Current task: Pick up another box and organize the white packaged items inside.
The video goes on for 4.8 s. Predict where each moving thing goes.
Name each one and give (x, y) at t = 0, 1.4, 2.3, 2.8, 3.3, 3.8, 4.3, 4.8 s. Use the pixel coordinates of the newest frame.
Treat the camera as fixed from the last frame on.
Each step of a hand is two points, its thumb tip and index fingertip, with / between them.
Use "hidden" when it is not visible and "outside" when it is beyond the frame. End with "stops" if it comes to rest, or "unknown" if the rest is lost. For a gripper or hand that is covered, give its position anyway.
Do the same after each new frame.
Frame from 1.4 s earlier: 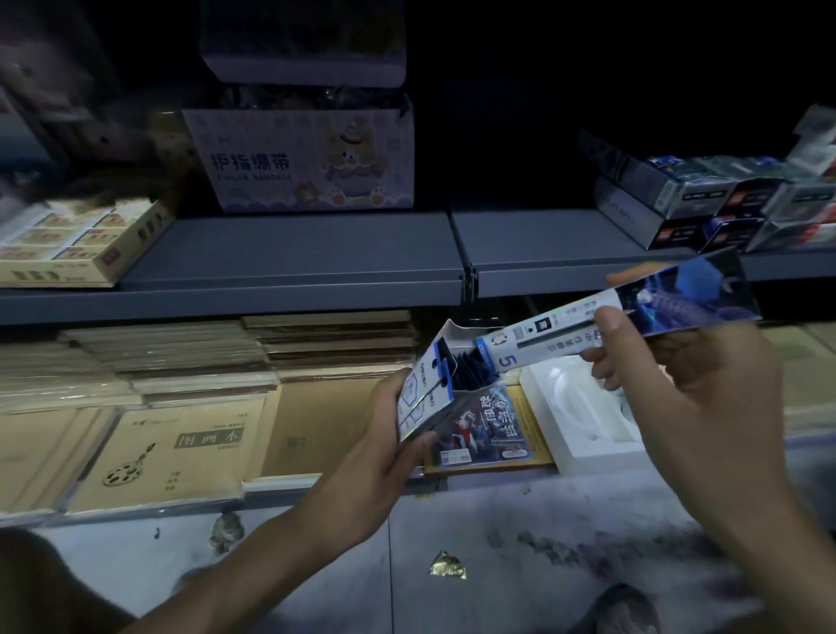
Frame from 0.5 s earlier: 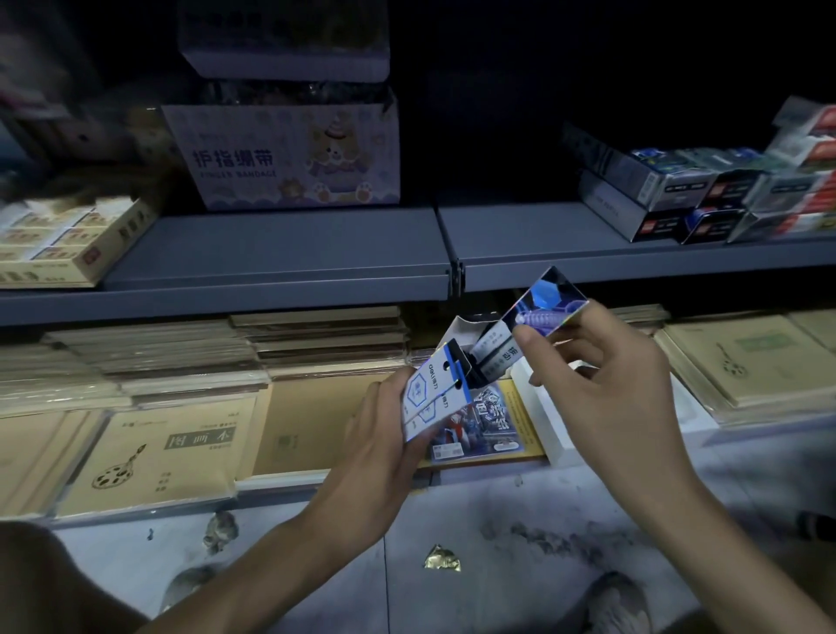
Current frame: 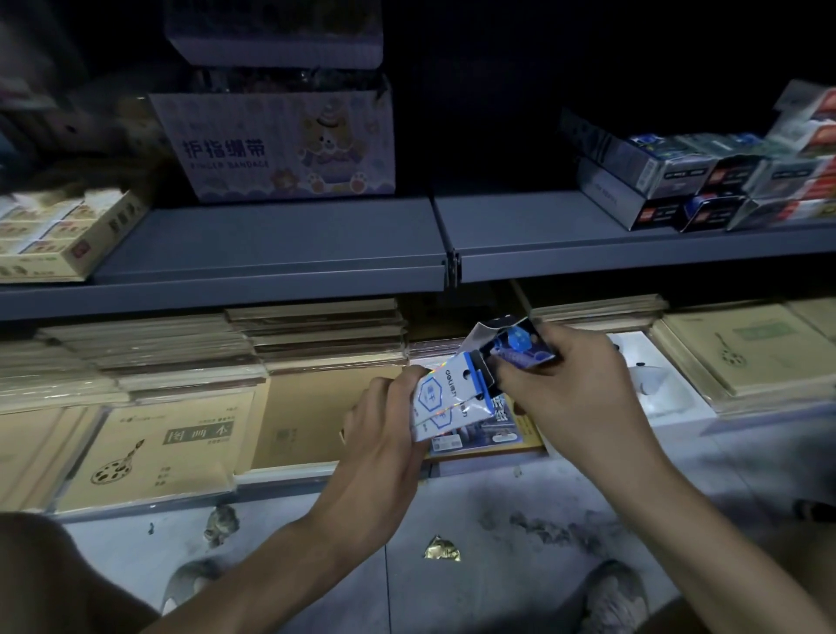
holographic pen refill box: (464, 366) (465, 376) (454, 370) (449, 372) (447, 368) (429, 356) (420, 351) (435, 384)
white and blue refill packet: (448, 413) (447, 421) (441, 411) (434, 417) (443, 401) (432, 397) (449, 374) (464, 372)
white and blue refill packet: (435, 390) (435, 396) (428, 388) (420, 396) (432, 381) (421, 374) (412, 371) (420, 364)
left hand: (418, 436)/(431, 375) (433, 437)/(435, 377) (432, 425)/(425, 374) (416, 430)/(423, 382) (438, 415)/(424, 372) (414, 430)/(404, 370) (431, 408)/(413, 366) (445, 403)/(429, 357)
right hand: (494, 358)/(506, 364) (485, 445)/(487, 464) (490, 368)/(480, 395) (492, 374)/(473, 406) (508, 363)/(488, 380) (450, 386)/(461, 391) (459, 374)/(460, 356) (445, 382)/(480, 355)

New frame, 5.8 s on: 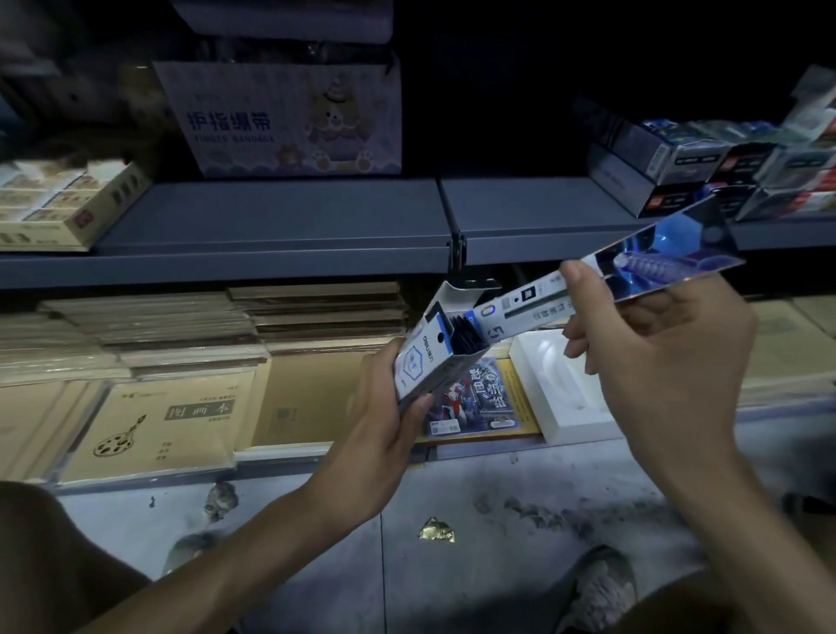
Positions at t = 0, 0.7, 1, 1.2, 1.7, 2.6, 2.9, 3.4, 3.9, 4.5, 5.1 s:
holographic pen refill box: (441, 363) (448, 345) (444, 345) (444, 344) (444, 343) (459, 354) (463, 350) (456, 354) (447, 360) (435, 354) (431, 388)
white and blue refill packet: (601, 278) (520, 306) (514, 310) (515, 311) (515, 316) hidden hidden hidden hidden hidden hidden
white and blue refill packet: (417, 361) (437, 363) (440, 370) (441, 367) (438, 366) (451, 383) (461, 379) (452, 380) (449, 386) (438, 371) (447, 369)
left hand: (427, 394)/(414, 337) (436, 391)/(420, 339) (435, 397)/(422, 347) (437, 391)/(423, 343) (434, 390)/(420, 341) (441, 403)/(436, 355) (452, 398)/(449, 348) (440, 400)/(437, 348) (425, 408)/(428, 354) (429, 394)/(418, 353) (427, 409)/(421, 372)
right hand: (576, 262)/(582, 317) (521, 302)/(530, 314) (492, 322)/(517, 361) (497, 323)/(505, 350) (504, 331)/(506, 351) (496, 376)/(498, 405) (512, 393)/(513, 403) (507, 366)/(472, 389) (492, 366)/(476, 400) (491, 382)/(463, 359) (498, 350)/(494, 324)

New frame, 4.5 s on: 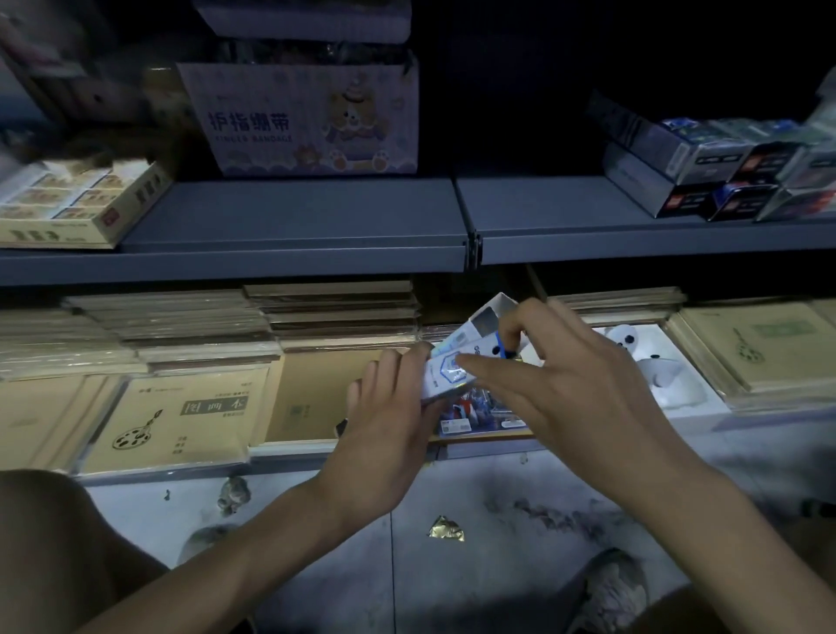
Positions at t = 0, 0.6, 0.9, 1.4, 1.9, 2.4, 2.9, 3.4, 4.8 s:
holographic pen refill box: (451, 353) (446, 387) (459, 407) (470, 424) (447, 399) (439, 380) (438, 382) (450, 384) (437, 377)
white and blue refill packet: (453, 370) (463, 368) (474, 371) (490, 385) (651, 279) (611, 311) (559, 318) (527, 325) (498, 351)
left hand: (444, 392)/(434, 352) (442, 408)/(436, 371) (463, 413)/(460, 373) (486, 432)/(481, 400) (462, 421)/(438, 384) (452, 408)/(425, 377) (452, 407)/(429, 370) (464, 415)/(437, 381) (445, 404)/(421, 368)
right hand: (507, 382)/(480, 358) (517, 349)/(513, 324) (498, 390)/(498, 337) (480, 409)/(480, 386) (623, 267)/(623, 323) (587, 299)/(584, 364) (547, 310)/(581, 370) (532, 318)/(540, 335) (498, 363)/(490, 374)

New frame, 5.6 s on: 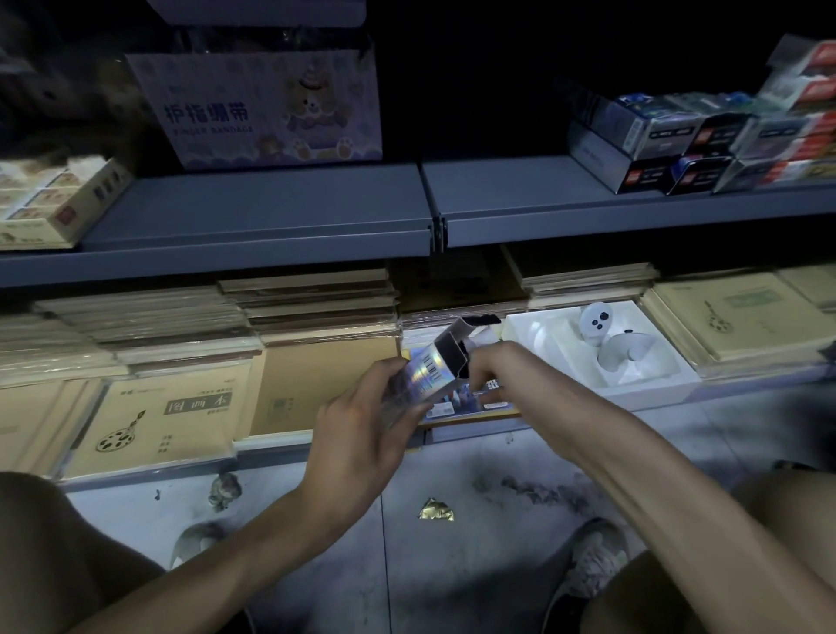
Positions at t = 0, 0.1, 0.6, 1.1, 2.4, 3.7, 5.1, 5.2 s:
holographic pen refill box: (421, 379) (424, 379) (433, 383) (420, 371) (430, 411) (451, 436) (483, 355) (499, 319)
left hand: (426, 404)/(406, 366) (428, 402)/(406, 367) (433, 407)/(417, 368) (428, 385)/(406, 350) (423, 384)/(414, 298) (442, 396)/(411, 321) (471, 293)/(446, 258) (480, 260)/(455, 228)
right hand: (463, 399)/(472, 407) (464, 349)/(448, 374) (487, 373)/(462, 375) (485, 313)/(492, 303) (449, 348)/(433, 294) (461, 306)/(453, 304) (511, 309)/(504, 252) (523, 300)/(515, 257)

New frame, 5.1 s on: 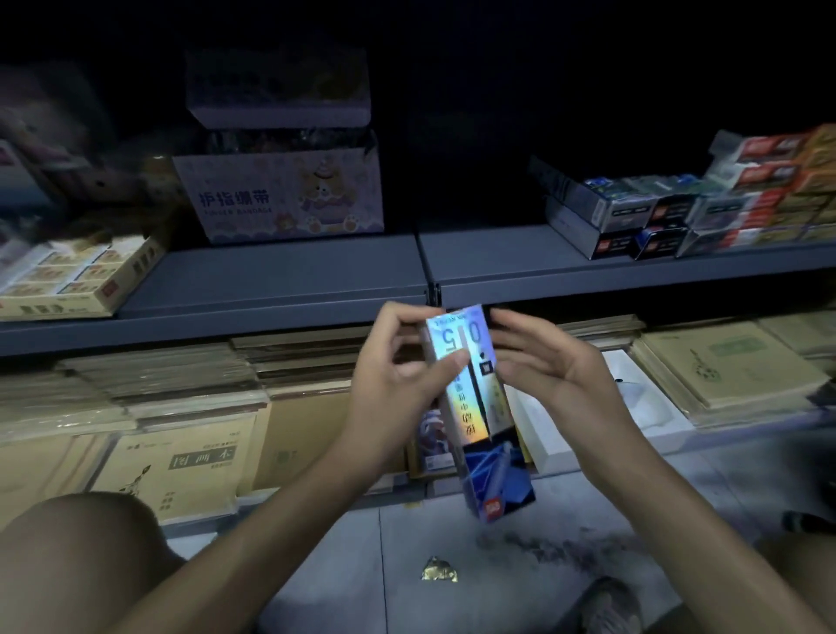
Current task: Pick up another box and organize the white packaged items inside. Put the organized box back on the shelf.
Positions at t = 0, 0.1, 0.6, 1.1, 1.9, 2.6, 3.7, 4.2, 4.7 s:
holographic pen refill box: (475, 408) (489, 375) (576, 260) (685, 284) (760, 171) (721, 151) (716, 164) stops
left hand: (462, 352)/(440, 322) (469, 324)/(446, 297) (531, 213)/(496, 212) (689, 323)/(617, 334) (810, 165)/(766, 207) (647, 208)/(613, 163) (634, 219)/(586, 188) (625, 238)/(582, 200) (610, 238)/(575, 207)
right hand: (498, 365)/(490, 316) (508, 358)/(500, 320) (654, 303)/(662, 279) (825, 211)/outside (738, 240)/(808, 176) (746, 164)/(775, 122) (727, 207)/(761, 190) (706, 231)/(745, 206) (698, 227)/(739, 218)

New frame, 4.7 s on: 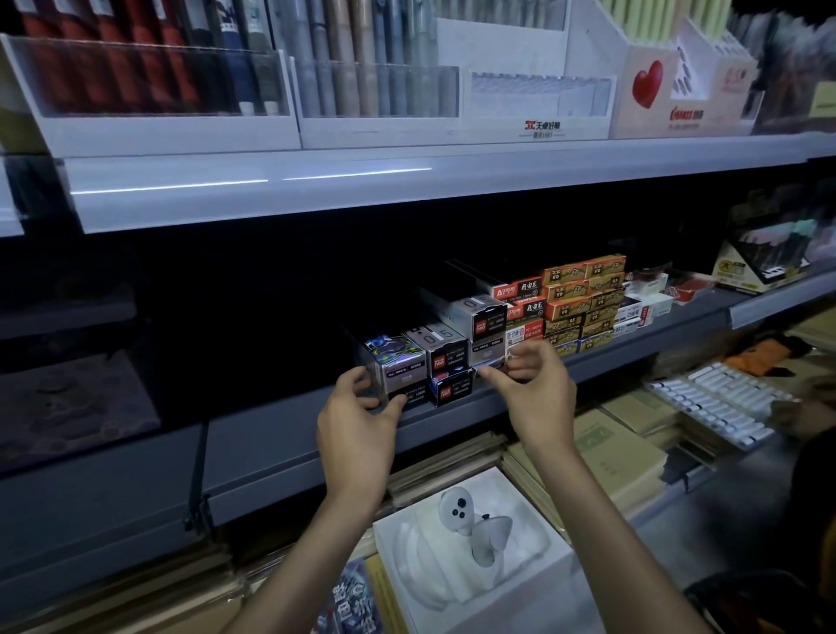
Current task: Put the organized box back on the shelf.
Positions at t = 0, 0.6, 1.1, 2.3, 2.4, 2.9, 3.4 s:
left hand: (402, 393)/(366, 366) (402, 394)/(368, 370) (411, 384)/(366, 363) (405, 375)/(364, 362) (405, 373)/(363, 360) (397, 395)/(367, 370) (384, 423)/(361, 388)
right hand: (479, 366)/(509, 353) (459, 385)/(492, 386) (456, 383)/(487, 387) (446, 384)/(474, 369) (444, 384)/(474, 373) (441, 383)/(470, 382) (427, 408)/(436, 397)

